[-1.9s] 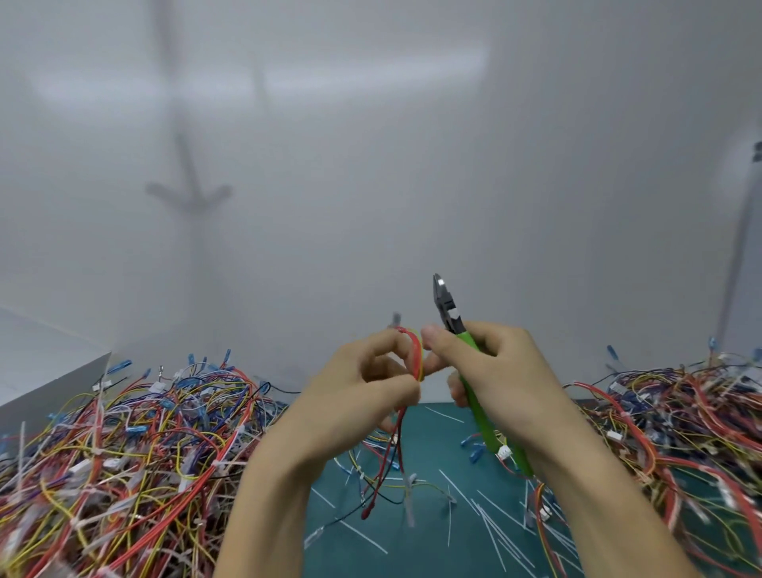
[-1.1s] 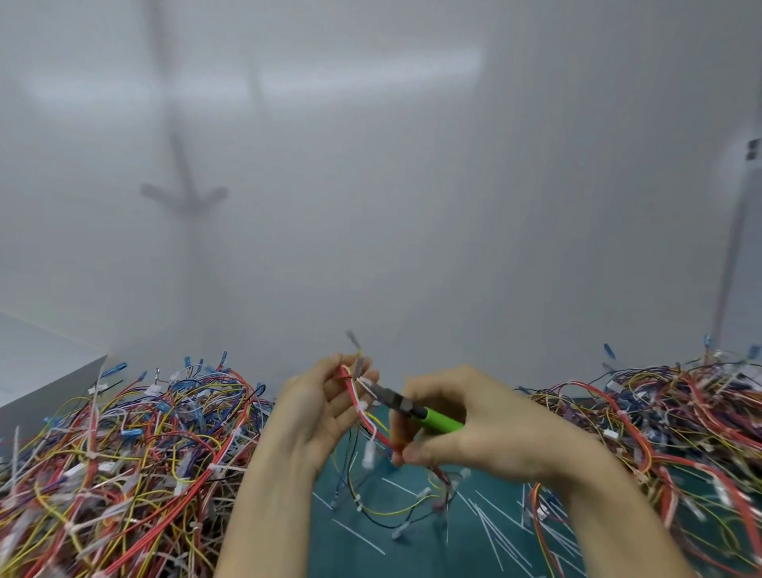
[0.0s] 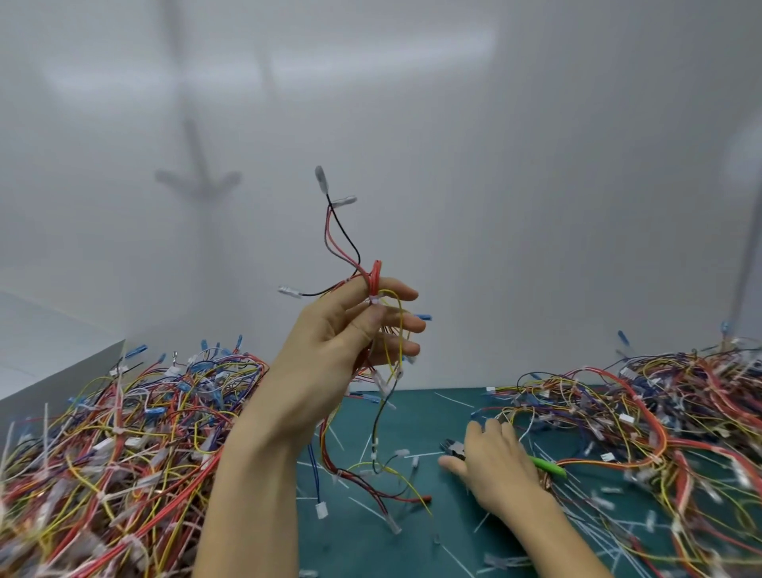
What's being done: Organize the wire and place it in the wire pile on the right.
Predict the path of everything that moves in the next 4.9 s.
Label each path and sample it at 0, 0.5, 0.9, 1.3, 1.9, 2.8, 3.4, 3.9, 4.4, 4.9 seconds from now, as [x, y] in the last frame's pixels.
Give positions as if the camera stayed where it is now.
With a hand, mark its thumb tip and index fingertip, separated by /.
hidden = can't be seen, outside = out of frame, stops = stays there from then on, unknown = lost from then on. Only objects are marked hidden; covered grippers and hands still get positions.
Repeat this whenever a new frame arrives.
multicolored wire harness: [363, 352] [469, 394] [489, 381] [524, 347] [451, 359] [508, 338] [533, 335] [535, 332] [549, 329] [561, 329]
left hand: [383, 302]/[412, 299] [456, 413]/[466, 423] [348, 380]/[361, 386] [415, 321]/[432, 333] [437, 295]/[433, 292] [419, 285]/[430, 287] [463, 316]/[468, 322] [461, 311]/[469, 321] [462, 449]/[453, 432] [412, 373]/[411, 391]
right hand: [446, 449]/[473, 434] [448, 334]/[439, 338] [483, 325]/[471, 312] [510, 288]/[499, 275] [436, 325]/[425, 320] [501, 268]/[502, 258] [524, 260]/[521, 252] [540, 260]/[528, 253] [556, 261]/[558, 257] [562, 262]/[566, 259]

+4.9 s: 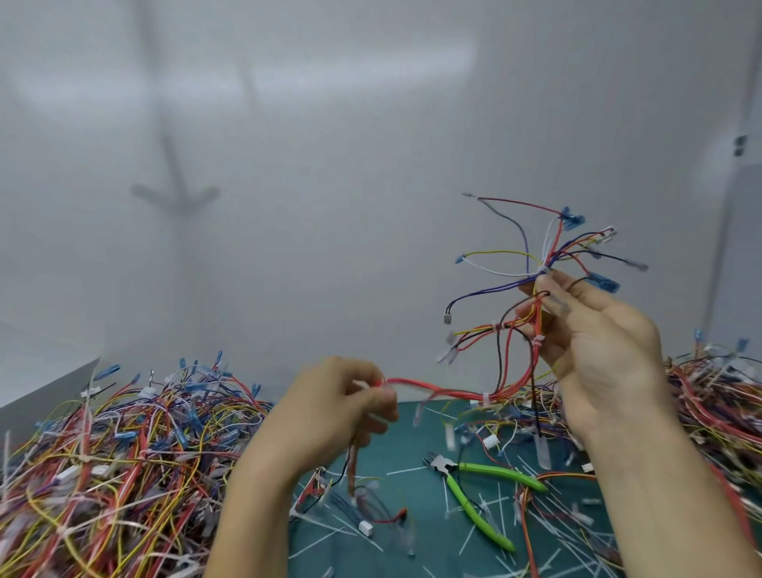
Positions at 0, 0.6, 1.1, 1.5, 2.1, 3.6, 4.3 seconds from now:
multicolored wire harness: [533, 346] [498, 339] [468, 337] [509, 350] [442, 373] [453, 348] [499, 340]
left hand: [389, 390]/[388, 409] [378, 321]/[396, 315] [357, 314]/[377, 299] [400, 389]/[417, 383] [441, 338]/[450, 323] [444, 351]/[429, 300] [438, 427]/[441, 423]
right hand: [533, 279]/[537, 276] [526, 287]/[526, 284] [500, 301]/[495, 294] [514, 283]/[514, 277] [437, 317]/[440, 305] [445, 313]/[446, 278] [499, 295]/[506, 279]

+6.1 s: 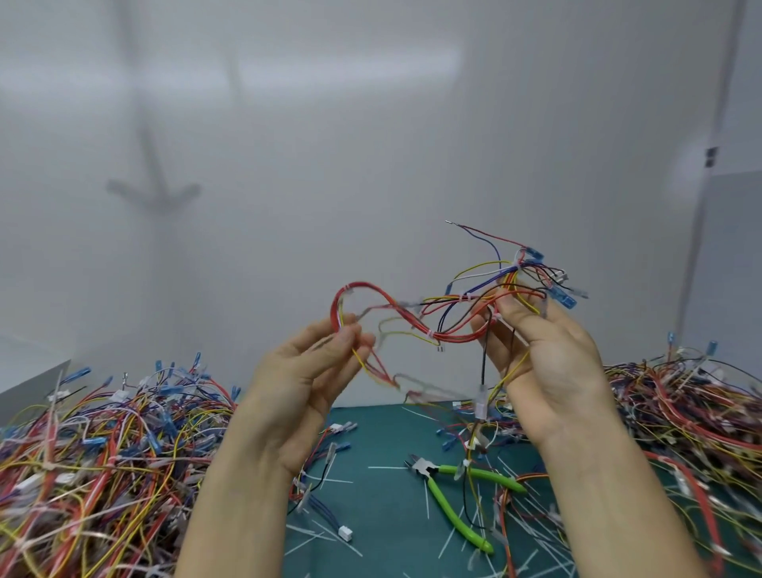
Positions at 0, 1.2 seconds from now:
multicolored wire harness: [458, 331] [426, 327]
left hand: [352, 338]/[363, 325] [439, 318]/[438, 292]
right hand: [492, 294]/[496, 280] [409, 310]/[418, 267]

